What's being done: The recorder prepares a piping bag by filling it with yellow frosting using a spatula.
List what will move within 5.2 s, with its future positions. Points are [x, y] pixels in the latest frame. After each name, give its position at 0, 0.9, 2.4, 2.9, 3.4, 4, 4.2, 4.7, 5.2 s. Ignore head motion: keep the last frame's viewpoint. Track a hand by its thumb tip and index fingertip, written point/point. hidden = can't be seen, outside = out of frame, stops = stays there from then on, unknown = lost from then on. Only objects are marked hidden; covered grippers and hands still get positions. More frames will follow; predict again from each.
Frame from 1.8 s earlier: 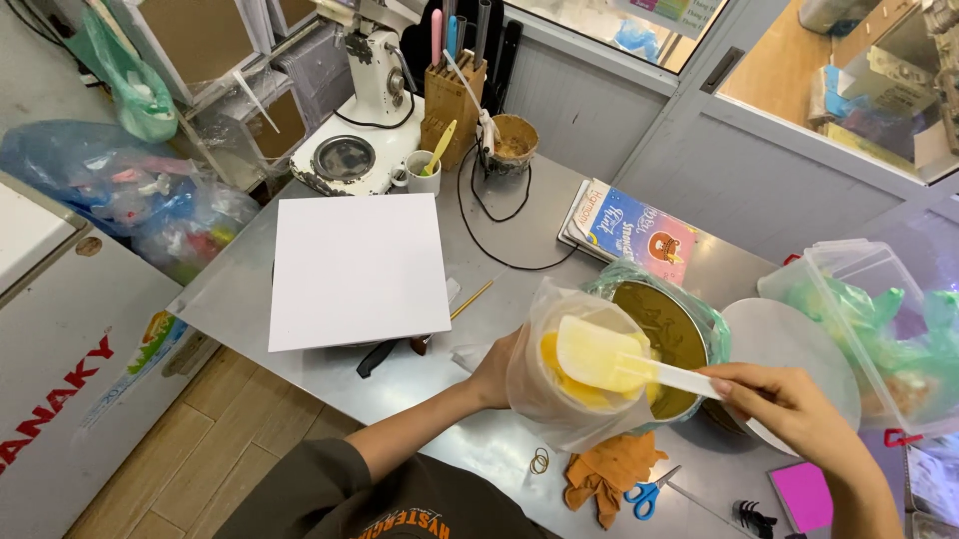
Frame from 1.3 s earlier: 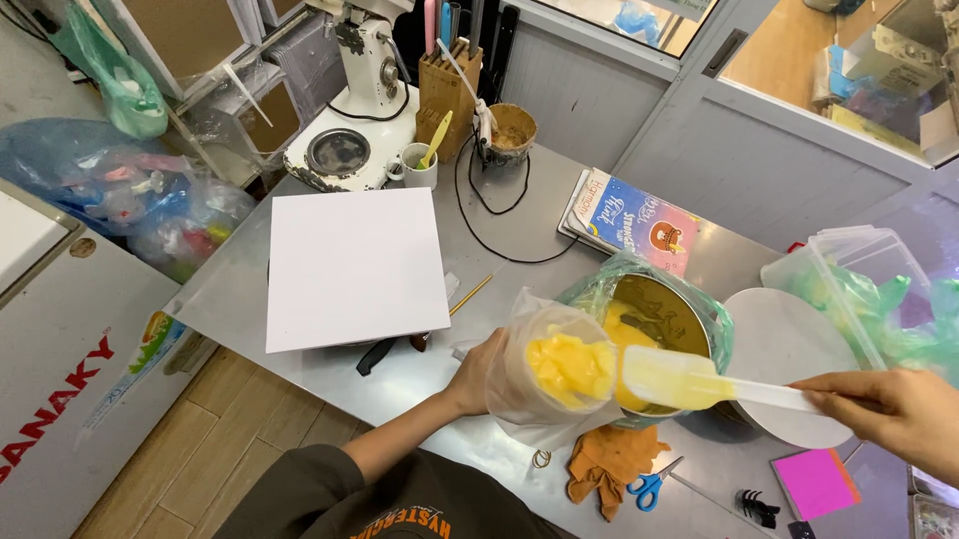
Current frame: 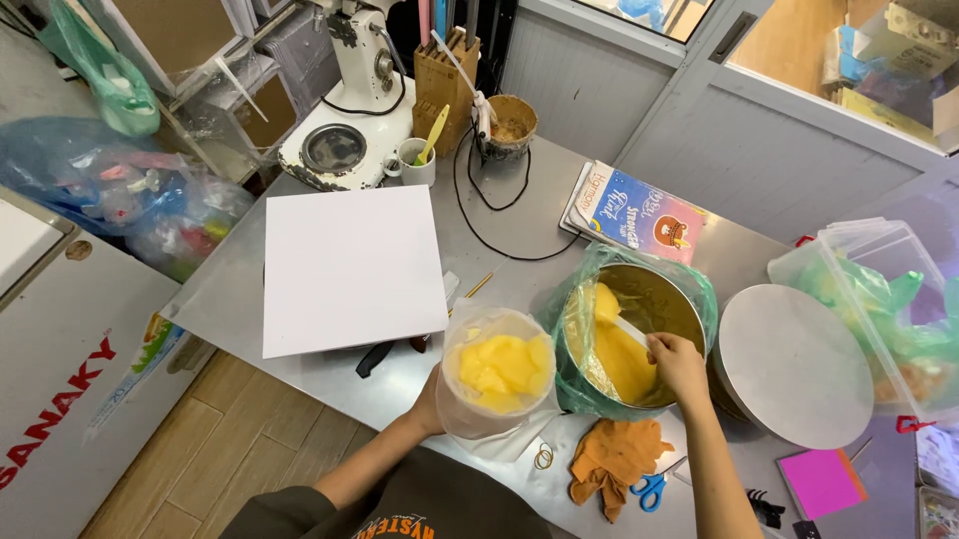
white plastic spatula: [623, 323] [815, 295] [708, 366] [749, 347] [636, 338] [633, 317] [657, 322] [811, 301] [892, 297]
clear piping bag: [498, 377] [603, 336] [571, 355] [554, 351] [507, 378] [501, 376] [507, 375] [597, 328] [625, 336]
clear plastic cup: [494, 377] [598, 329] [570, 347] [549, 347] [502, 374] [497, 373] [504, 370] [593, 321] [620, 331]
left hand: [498, 415]/[497, 353] [583, 369]/[561, 300] [563, 388]/[559, 299] [548, 388]/[539, 305] [511, 418]/[503, 352] [505, 414]/[488, 343] [509, 407]/[494, 337] [580, 368]/[555, 301] [600, 375]/[580, 310]
right hand: [652, 338]/[650, 341] [866, 375]/[876, 356] [826, 424]/[780, 390] [817, 395]/[804, 367] [652, 337]/[654, 341] [672, 342]/[665, 338] [697, 357]/[687, 349] [856, 375]/[869, 347] [955, 395]/outside

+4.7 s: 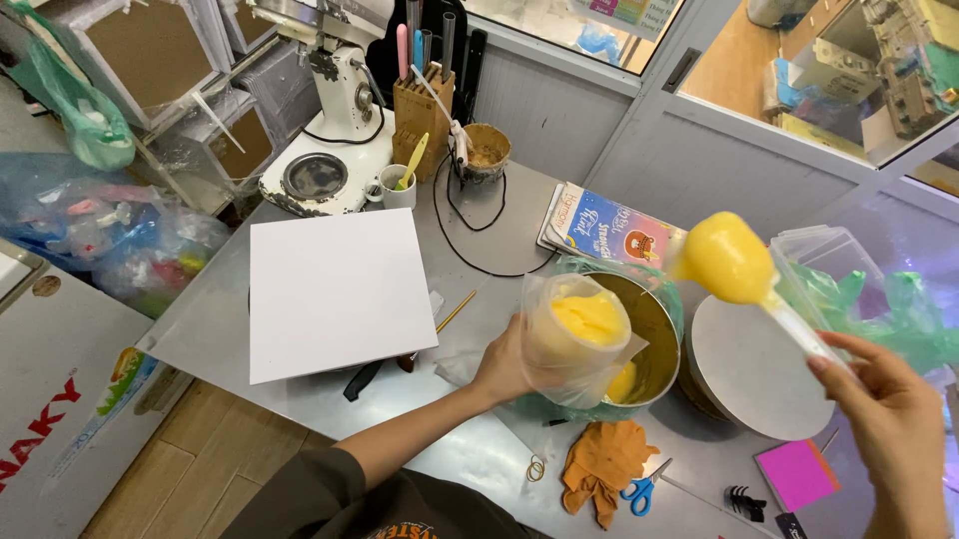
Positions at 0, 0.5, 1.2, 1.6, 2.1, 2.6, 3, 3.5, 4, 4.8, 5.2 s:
white plastic spatula: [770, 299] [838, 293] [653, 355] [698, 359] [713, 347] [621, 359] [607, 355] [600, 338] [674, 337] [772, 302] hidden
clear piping bag: [581, 335] [607, 341] [593, 363] [577, 348] [530, 343] [497, 391] [486, 393] [478, 384] [500, 366] [585, 338] [583, 340]
clear plastic cup: [577, 329] [603, 337] [590, 357] [573, 341] [527, 341] [494, 393] [483, 394] [475, 385] [497, 366] [582, 332] [580, 336]
left hand: [568, 375]/[540, 312] [586, 380]/[564, 319] [579, 395]/[572, 309] [565, 379]/[544, 299] [535, 377]/[517, 312] [496, 413]/[488, 359] [486, 420]/[475, 365] [478, 408]/[464, 357] [500, 397]/[482, 330] [569, 373]/[547, 300] [566, 366]/[538, 299]
right hand: [814, 363]/[823, 338] [899, 376]/[925, 357] [751, 403]/[736, 378] [799, 405]/[774, 377] [772, 378]/[765, 362] [633, 357]/[636, 361] [615, 352]/[619, 354] [620, 341]/[620, 344] [710, 369]/[709, 371] [841, 381]/[863, 368] unknown

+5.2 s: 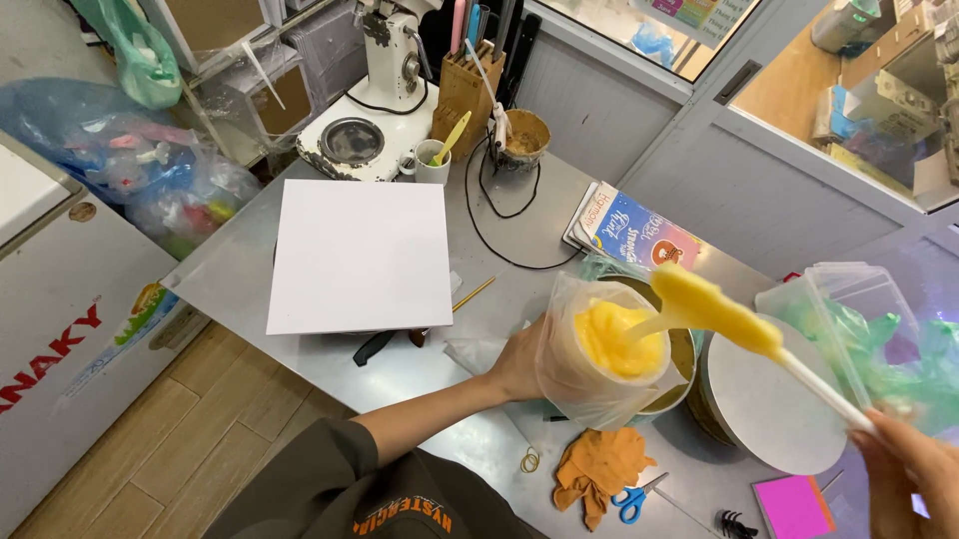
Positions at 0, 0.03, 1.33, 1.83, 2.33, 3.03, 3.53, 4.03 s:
white plastic spatula: hidden hidden [655, 377] [605, 400] [615, 375] [627, 345] [620, 339] [724, 340]
clear piping bag: [608, 349] [608, 349] [562, 323] [545, 301] [520, 333] [443, 380] [453, 371] [523, 359]
clear plastic cup: [605, 344] [605, 345] [560, 322] [544, 303] [519, 333] [439, 375] [447, 367] [519, 354]
left hand: [586, 373]/[568, 302] [587, 373]/[568, 302] [575, 356]/[536, 290] [552, 338]/[514, 280] [529, 363]/[512, 295] [453, 413]/[449, 353] [469, 416]/[471, 373] [520, 398]/[514, 335]

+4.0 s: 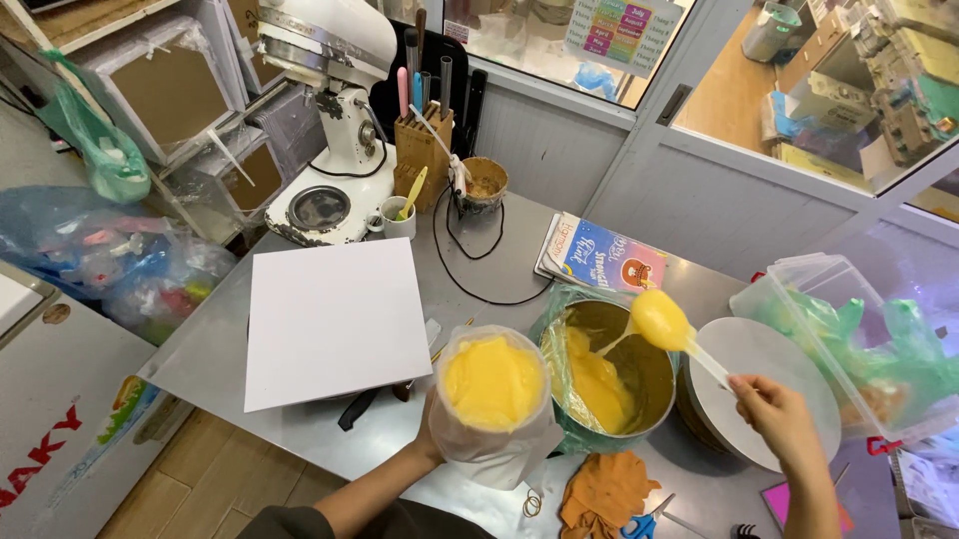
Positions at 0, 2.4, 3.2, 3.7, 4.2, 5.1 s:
white plastic spatula: [689, 346] [699, 378] hidden hidden hidden [582, 368]
clear piping bag: [494, 397] [519, 396] [533, 365] [541, 248] [514, 308] [444, 421]
clear plastic cup: [490, 392] [517, 392] [528, 361] [535, 246] [511, 305] [436, 423]
left hand: [498, 437]/[482, 374] [499, 417]/[513, 360] [511, 391]/[500, 323] [529, 293]/[492, 240] [528, 341]/[481, 285] [476, 470]/[449, 395]
right hand: [735, 381]/[727, 389] [760, 402]/[756, 388] unknown

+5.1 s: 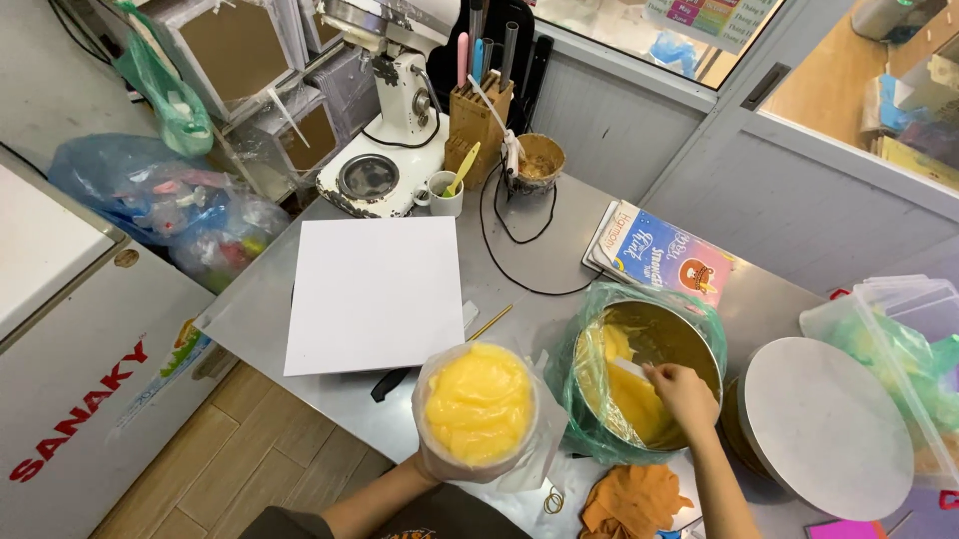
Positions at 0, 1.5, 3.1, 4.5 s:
white plastic spatula: [629, 368] [769, 365] hidden [786, 347]
clear piping bag: [484, 410] [644, 364] [513, 409] [576, 390]
clear plastic cup: [477, 412] [644, 361] [507, 410] [573, 387]
left hand: [512, 464]/[491, 385] [651, 412]/[612, 316] [531, 458]/[496, 368] [587, 436]/[557, 335]
right hand: [646, 372]/[654, 381] [840, 464]/[859, 484] unknown

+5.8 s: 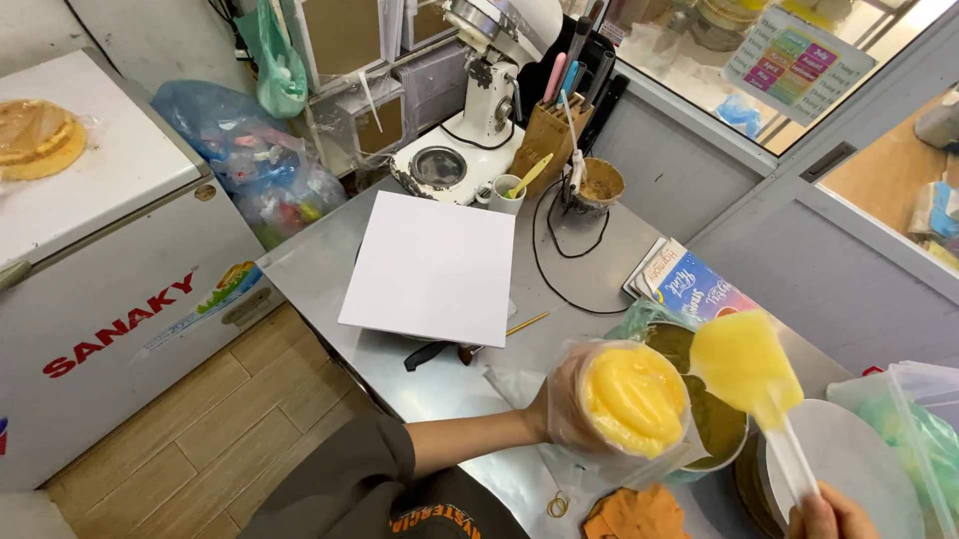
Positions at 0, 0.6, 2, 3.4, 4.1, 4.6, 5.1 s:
white plastic spatula: [772, 412] [658, 423] [685, 419] [685, 419] [685, 419] hidden hidden
clear piping bag: [626, 407] [514, 412] [517, 408] [570, 448] [603, 437] [624, 433] [640, 459]
clear plastic cup: [623, 401] [511, 415] [500, 403] [521, 442] stops
left hand: [622, 443]/[618, 355] [522, 454]/[504, 374] [492, 454]/[480, 349] [533, 433]/[522, 419] [634, 404]/[646, 378] [666, 399]/[706, 351] [723, 452]/[779, 436]
right hand: [816, 494]/[802, 487] [685, 431]/[688, 435] [588, 439]/[570, 451] [585, 508]/[612, 472] [574, 452]/[592, 411] [673, 424]/[665, 405] [678, 448]/[689, 412]

